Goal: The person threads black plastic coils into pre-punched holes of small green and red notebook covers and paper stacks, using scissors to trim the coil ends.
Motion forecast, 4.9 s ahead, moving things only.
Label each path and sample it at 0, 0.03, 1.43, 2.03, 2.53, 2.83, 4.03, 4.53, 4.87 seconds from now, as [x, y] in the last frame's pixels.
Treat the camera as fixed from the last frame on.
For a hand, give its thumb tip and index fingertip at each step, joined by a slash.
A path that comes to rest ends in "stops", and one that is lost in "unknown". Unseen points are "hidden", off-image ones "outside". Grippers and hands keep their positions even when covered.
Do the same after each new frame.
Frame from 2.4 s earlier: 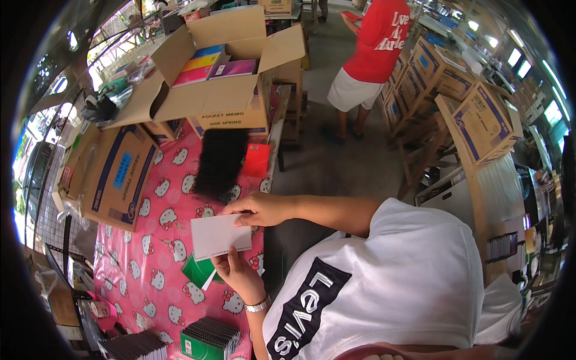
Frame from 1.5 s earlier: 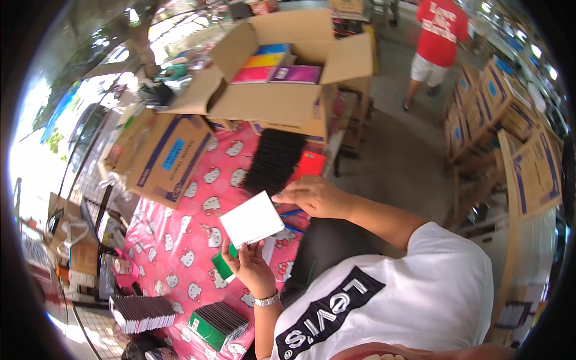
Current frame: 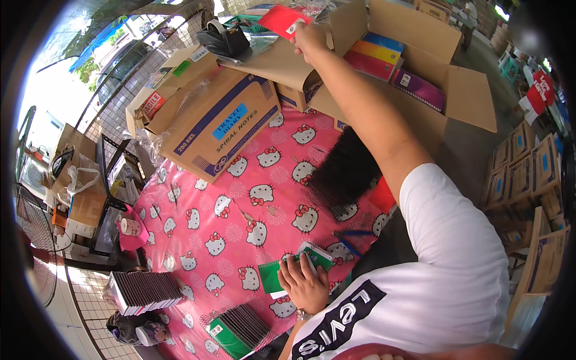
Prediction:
red cover with white back: [284, 22] [288, 27] [290, 35] hidden hidden hidden hidden hidden hidden
red cover with white back: [383, 195] [383, 195] hidden [385, 190] [349, 272] outside [286, 352] [279, 348] [280, 347]
left hand: [319, 268]/[300, 255] [319, 267]/[300, 255] [319, 268]/[300, 256] [316, 273]/[295, 260] [335, 323]/[313, 314] outside [288, 353]/[288, 350] [283, 346]/[286, 345] [275, 352]/[277, 352]
right hand: [297, 25]/[296, 30] [299, 30]/[294, 33] [292, 35]/[291, 41] [381, 179]/[384, 164] [368, 225]/[362, 222] outside outside [223, 353]/outside [223, 353]/outside

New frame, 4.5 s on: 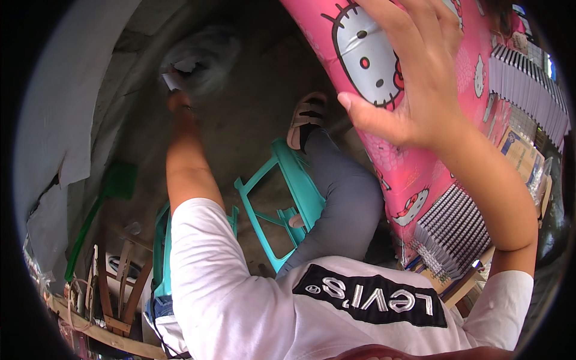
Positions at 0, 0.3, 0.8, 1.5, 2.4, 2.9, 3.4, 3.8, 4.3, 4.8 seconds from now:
gray-green pad: hidden hidden hidden hidden hidden [422, 269] [422, 269] [422, 269] [422, 269] [433, 274]
black plastic coil: hidden hidden hidden hidden hidden hidden [446, 238] [456, 270] [450, 270] hidden
left hand: [178, 90]/[177, 92] [168, 82]/[165, 83] [207, 85]/[200, 86] [162, 88]/[158, 87] [267, 204]/[272, 198] outside [464, 295]/[474, 291] [453, 258]/[459, 256] [447, 264]/[453, 263] [446, 266]/[451, 265]
right hand: [364, 81]/outside [352, 68]/outside [363, 85]/[357, 4] [366, 91]/[365, 0] [220, 272]/[209, 238] [454, 274]/[456, 273] [442, 245]/[445, 238] [452, 274]/[455, 272] [444, 275]/[450, 271] [435, 259]/[433, 257]

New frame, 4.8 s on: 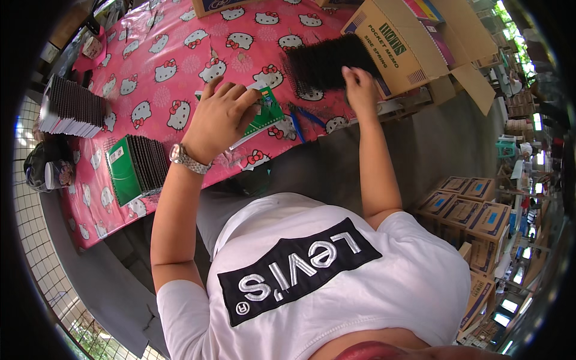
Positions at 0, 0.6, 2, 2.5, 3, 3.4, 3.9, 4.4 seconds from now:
green notebook: [245, 103] [257, 110] [248, 102] [235, 97] [242, 104] [241, 99] [247, 102] [247, 102]
blue-handled cutters: [301, 119] [301, 119] [301, 119] [301, 119] [318, 109] [258, 137] [244, 139] [246, 144]
gray-green pad: [333, 99] [276, 104] [274, 75] [358, 105] [352, 105] stops
left hand: [251, 109]/[258, 95] [256, 117]/[254, 102] [236, 103]/[233, 90] [219, 110]/[211, 99] [223, 110]/[215, 99] [222, 111]/[216, 100] [223, 112]/[217, 102] [223, 120]/[221, 110]
right hand: [334, 79]/[343, 79] [296, 107]/[275, 94] [284, 84]/[271, 70] [321, 110]/[331, 97] [310, 118]/[321, 98] [266, 152]/[266, 116] [255, 153]/[253, 118] [250, 156]/[244, 127]

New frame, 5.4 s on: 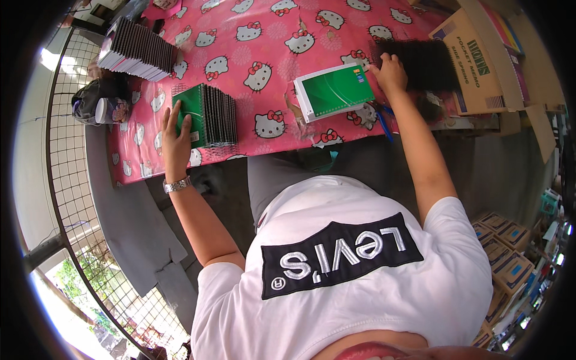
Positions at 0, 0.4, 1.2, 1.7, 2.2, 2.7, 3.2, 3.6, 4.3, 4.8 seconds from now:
green notebook: [336, 90] [336, 90] [327, 87] [331, 86] [327, 84] [314, 88] [319, 91] [317, 90] [322, 90] [324, 86]
black plastic coil: hidden [380, 59] [387, 122] [373, 120] [383, 138] [377, 127] [345, 98] [345, 103] [352, 98] hidden
left hand: [187, 116]/[177, 100] [182, 108]/[173, 94] [331, 110]/[336, 100] [332, 105]/[338, 95] [339, 105]/[341, 87] [329, 91]/[332, 79] [323, 104]/[326, 92] [329, 107]/[327, 96] [339, 111]/[344, 98] [342, 111]/[342, 98]
right hand: [373, 65]/[384, 59] [378, 58]/[375, 57] [378, 95]/[370, 91] [364, 122]/[357, 113] [385, 104]/[380, 90] [387, 105]/[375, 89] [358, 102]/[350, 84] [354, 110]/[341, 94] [359, 110]/[359, 95] [385, 85]/[378, 79]

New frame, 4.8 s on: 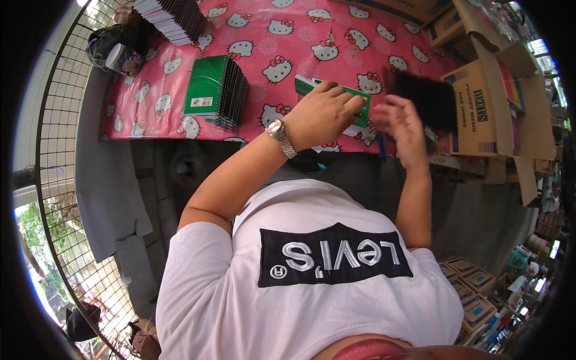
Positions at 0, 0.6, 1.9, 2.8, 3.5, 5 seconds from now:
green notebook: [337, 96] [345, 104] [347, 103] [342, 89] [347, 84] [207, 81]
blue-handled cutters: [381, 145] [381, 145] [381, 145] [381, 136] [330, 104] [383, 136]
gray-green pad: [430, 144] [405, 120] [365, 92] [429, 152] stops
left hand: [353, 119]/[357, 107] [345, 117]/[349, 101] [335, 95]/[337, 80] [323, 85]/[319, 74] [320, 89]/[318, 78] [221, 83]/[212, 71]
right hand: [396, 108]/[390, 102] [410, 131]/[401, 109] [370, 105]/[355, 84] [377, 139]/[388, 126] [332, 119]/[341, 93] [400, 85]/[406, 87]

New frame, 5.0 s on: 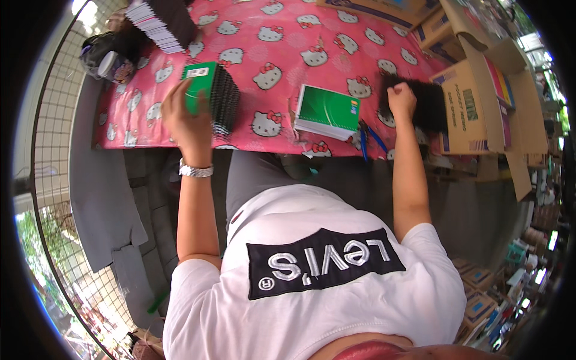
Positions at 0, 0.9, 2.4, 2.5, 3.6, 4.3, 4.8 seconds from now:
green notebook: [328, 109] [343, 105] [370, 105] [376, 105] [355, 113] [353, 110] [352, 108]
gray-green pad: [419, 152] [419, 152] [419, 152] [419, 152] [384, 116] hidden hidden
black plastic coil: hidden [361, 142] [357, 121] [360, 124] hidden hidden hidden
left hand: [210, 93]/[201, 81] [326, 120]/[337, 109] [339, 122]/[352, 110] [338, 124]/[349, 113] [341, 127]/[342, 110] [339, 118]/[339, 106] [335, 118]/[340, 104]
right hand: [388, 87]/[394, 88] [356, 138]/[354, 126] [361, 126]/[363, 119] [359, 126]/[364, 117] [391, 129]/[372, 110] [363, 116]/[359, 110] [348, 122]/[360, 115]

